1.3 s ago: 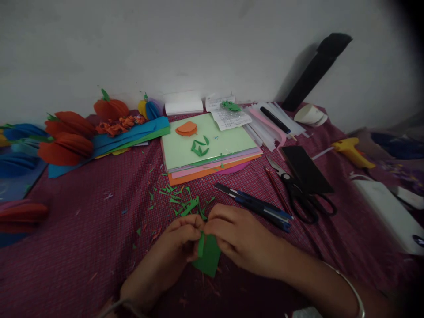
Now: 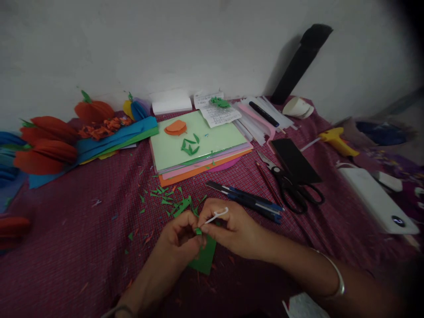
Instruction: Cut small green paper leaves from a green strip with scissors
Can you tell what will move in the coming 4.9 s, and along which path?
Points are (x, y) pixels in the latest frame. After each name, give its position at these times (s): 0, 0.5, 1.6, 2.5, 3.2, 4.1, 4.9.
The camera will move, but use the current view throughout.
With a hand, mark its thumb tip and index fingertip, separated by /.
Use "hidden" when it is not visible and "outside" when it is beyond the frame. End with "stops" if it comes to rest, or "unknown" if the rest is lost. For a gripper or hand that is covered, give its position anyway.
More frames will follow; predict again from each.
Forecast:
narrow green paper strip: (199, 231) (196, 244) (201, 234) (200, 231) (195, 237) (198, 233) (199, 223)
thin white stick: (215, 217) (228, 245) hidden hidden hidden hidden (208, 223)
left hand: (208, 237)/(199, 238) (199, 243)/(200, 237) (202, 225)/(200, 244) (203, 232)/(202, 244) (197, 230)/(195, 245) (197, 227)/(196, 243) (200, 227)/(196, 246)
right hand: (202, 226)/(202, 233) (209, 238)/(200, 241) (206, 227)/(205, 231) (209, 226)/(205, 234) (205, 230)/(198, 233) (203, 233)/(203, 231) (209, 227)/(208, 235)

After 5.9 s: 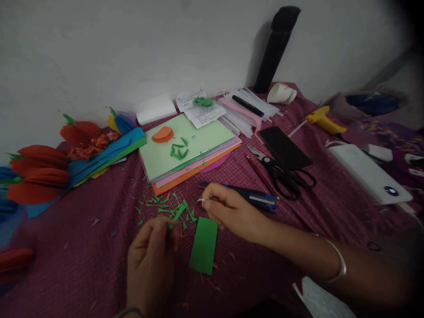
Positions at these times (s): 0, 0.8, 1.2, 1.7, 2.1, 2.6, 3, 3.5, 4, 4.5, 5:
narrow green paper strip: (170, 226) (191, 222) (195, 226) (198, 221) (193, 231) (198, 218) (186, 225) (187, 229) (189, 225) stops
thin white stick: (201, 201) (207, 211) (206, 221) (215, 207) (206, 223) (214, 206) (204, 217) (203, 219) (204, 218) (204, 215) (202, 219)
left hand: (174, 223)/(178, 234) (198, 227)/(202, 217) (197, 229)/(193, 237) (168, 223)/(171, 230) (195, 237)/(189, 238) (181, 227)/(176, 235) (192, 223)/(194, 229) (193, 228)/(188, 245) (193, 225)/(190, 227) (191, 231)/(193, 219) (188, 229)/(193, 225)
right hand: (202, 205)/(208, 211) (196, 221)/(204, 225) (202, 233)/(207, 238) (204, 219)/(214, 223) (199, 234)/(208, 240) (204, 217)/(213, 222) (191, 227)/(203, 232) (196, 231)/(202, 233) (200, 229)/(202, 231) (198, 227)/(203, 229) (198, 232)/(201, 234)

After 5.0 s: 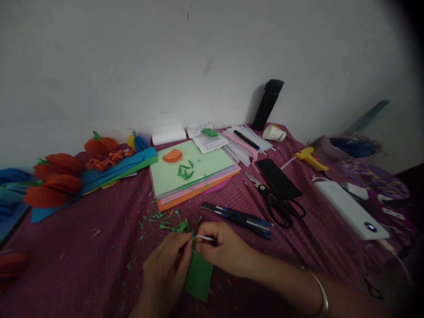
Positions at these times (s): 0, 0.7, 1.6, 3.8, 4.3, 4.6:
narrow green paper strip: (193, 240) (192, 242) (208, 175) hidden hidden hidden
thin white stick: (204, 237) (206, 236) (217, 175) hidden (210, 207) (206, 220)
left hand: (190, 245)/(195, 242) (190, 232)/(191, 243) (190, 241)/(188, 255) (176, 224)/(175, 237) (167, 232)/(169, 232) (174, 234)/(175, 237)
right hand: (199, 250)/(202, 251) (200, 241)/(203, 245) (216, 178)/(213, 175) (209, 117)/(210, 123) (203, 213)/(198, 218) (201, 227)/(195, 228)

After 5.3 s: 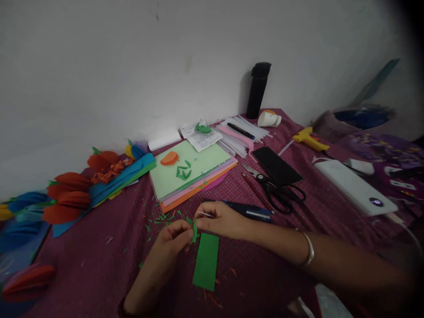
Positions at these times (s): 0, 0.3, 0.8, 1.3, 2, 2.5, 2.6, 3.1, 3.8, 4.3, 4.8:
narrow green paper strip: (195, 231) (199, 246) (193, 238) (190, 241) (192, 242) (194, 241) (195, 241) (192, 252) (195, 247) (202, 249) (199, 258)
thin white stick: (205, 214) (207, 227) (201, 215) (193, 228) (194, 229) (191, 229) (191, 230) (192, 232) (194, 235) hidden hidden
left hand: (195, 231)/(191, 241) (204, 246)/(197, 250) (197, 233)/(196, 238) (192, 232)/(191, 233) (194, 231)/(195, 235) (191, 232)/(192, 237) (193, 232)/(194, 237) (187, 238)/(192, 247) (194, 235)/(192, 248) (201, 241)/(199, 251) (199, 250)/(200, 251)
right hand: (195, 224)/(200, 225) (200, 238)/(204, 240) (199, 218)/(204, 228) (194, 226)/(201, 234) (194, 232)/(192, 225) (193, 230)/(190, 231) (193, 231)/(190, 232) (200, 239)/(189, 244) (199, 236)/(194, 238) (207, 238)/(205, 243) (203, 242)/(205, 250)

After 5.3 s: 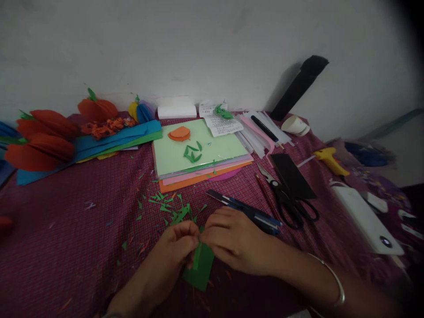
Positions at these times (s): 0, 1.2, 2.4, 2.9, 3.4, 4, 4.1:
narrow green paper strip: (197, 254) (199, 235) (206, 245) (204, 245) (201, 250) (207, 246) (207, 247)
left hand: (201, 243)/(198, 247) (201, 230)/(197, 240) (206, 240)/(202, 251) (205, 239)/(201, 246) (203, 242)/(198, 255) (204, 235)/(201, 254) (203, 234)/(201, 250)
right hand: (207, 242)/(205, 248) (205, 235)/(200, 236) (210, 235)/(207, 238) (212, 234)/(211, 244) (209, 239)/(205, 242) (213, 234)/(213, 244) (210, 236)/(211, 245)

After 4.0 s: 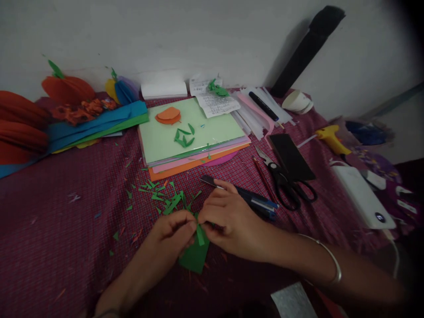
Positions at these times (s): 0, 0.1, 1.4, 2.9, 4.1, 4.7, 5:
left hand: (197, 222)/(194, 241) (197, 221)/(194, 237) (197, 226)/(193, 240) (192, 232)/(189, 248) (191, 233)/(193, 246) (199, 226)/(195, 234) (199, 229)/(192, 238)
right hand: (207, 221)/(207, 230) (203, 223)/(205, 232) (204, 227)/(201, 234) (204, 230)/(202, 233) (205, 227)/(200, 231) (204, 226)/(207, 238) (202, 230)/(204, 237)

